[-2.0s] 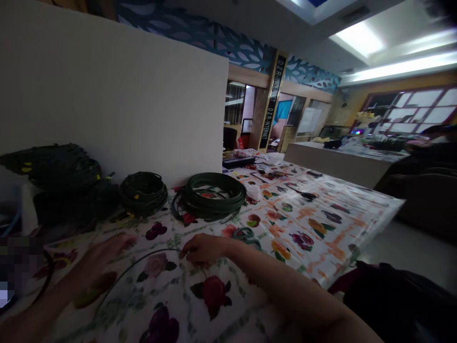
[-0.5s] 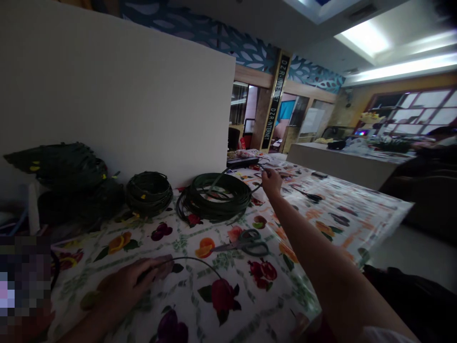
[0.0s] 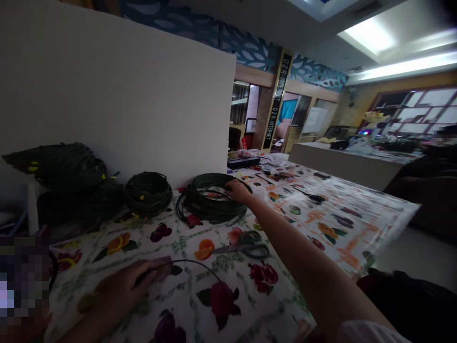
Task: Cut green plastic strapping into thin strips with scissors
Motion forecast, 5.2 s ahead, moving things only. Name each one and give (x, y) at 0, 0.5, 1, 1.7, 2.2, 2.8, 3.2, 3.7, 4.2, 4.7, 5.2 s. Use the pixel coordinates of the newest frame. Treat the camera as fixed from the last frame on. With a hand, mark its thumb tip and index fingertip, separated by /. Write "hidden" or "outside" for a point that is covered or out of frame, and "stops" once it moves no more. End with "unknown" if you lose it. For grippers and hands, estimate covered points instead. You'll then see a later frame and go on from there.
cut green strapping strip: (176, 261) (173, 262) (176, 257) (132, 245) (146, 265) (154, 279) (161, 273) (161, 281) stops
large coil of green strapping: (216, 197) (216, 197) (213, 197) (208, 200) (208, 201) (209, 203) (210, 203) (206, 210) (205, 213) (210, 203) (206, 205)
left hand: (158, 270)/(167, 263) (157, 271)/(166, 266) (155, 266)/(161, 263) (138, 250)/(136, 256) (154, 260)/(148, 268) (164, 273)/(159, 280) (168, 277)/(166, 283) (168, 280)/(169, 283) (169, 282)/(159, 296) (169, 283)/(158, 299) (169, 287)/(158, 301)
right hand: (226, 189)/(227, 185) (215, 196)/(215, 194) (230, 167)/(230, 171) (171, 233)/(168, 245) (147, 279)/(147, 288) (161, 253)/(164, 265) (165, 245)/(165, 252) (165, 243)/(167, 249) stops

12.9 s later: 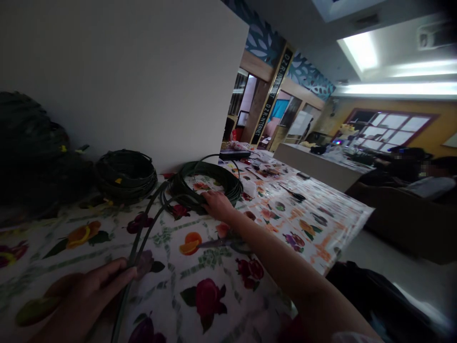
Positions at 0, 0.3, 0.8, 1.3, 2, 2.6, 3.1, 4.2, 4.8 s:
large coil of green strapping: (207, 186) (203, 185) (206, 185) (205, 186) (202, 178) (205, 186) (202, 187) (208, 156) (203, 156)
right hand: (201, 205)/(199, 199) (217, 178)/(215, 173) (235, 157)/(229, 158) (218, 209)/(212, 197) (225, 176)/(220, 170) (212, 200)/(209, 194) (206, 202)/(204, 196) (229, 156)/(227, 150) (225, 162)/(222, 152)

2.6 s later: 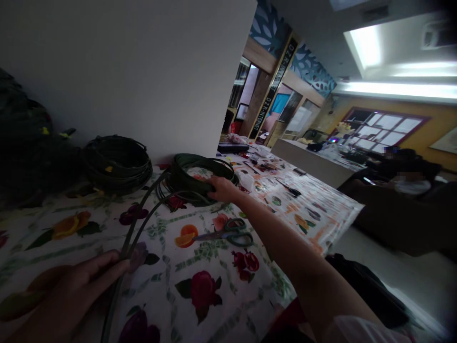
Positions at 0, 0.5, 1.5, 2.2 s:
large coil of green strapping: (202, 178) (200, 179) (207, 147) (202, 147)
left hand: (127, 258)/(128, 260) (127, 261)/(128, 267) (127, 255)/(135, 257) (129, 254)/(138, 255)
right hand: (210, 193)/(207, 187) (203, 195)/(201, 189) (229, 147)/(227, 141) (224, 154)/(222, 143)

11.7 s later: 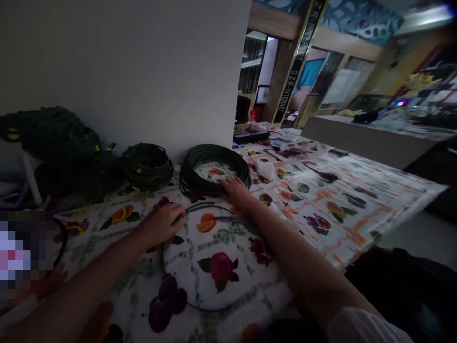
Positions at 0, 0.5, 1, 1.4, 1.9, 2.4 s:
cut green strapping strip: (163, 255) (162, 255) (145, 253) (142, 242) (139, 241) (138, 245)
left hand: (184, 218)/(183, 219) (188, 213)/(187, 211) (170, 216)/(170, 214) (163, 211)/(159, 209) (157, 211)/(154, 207) (157, 214)/(155, 210)
right hand: (220, 196)/(216, 182) (219, 191)/(217, 182) (232, 193)/(232, 190) (221, 212)/(219, 208) (222, 187)/(221, 186) (225, 190)/(226, 185)

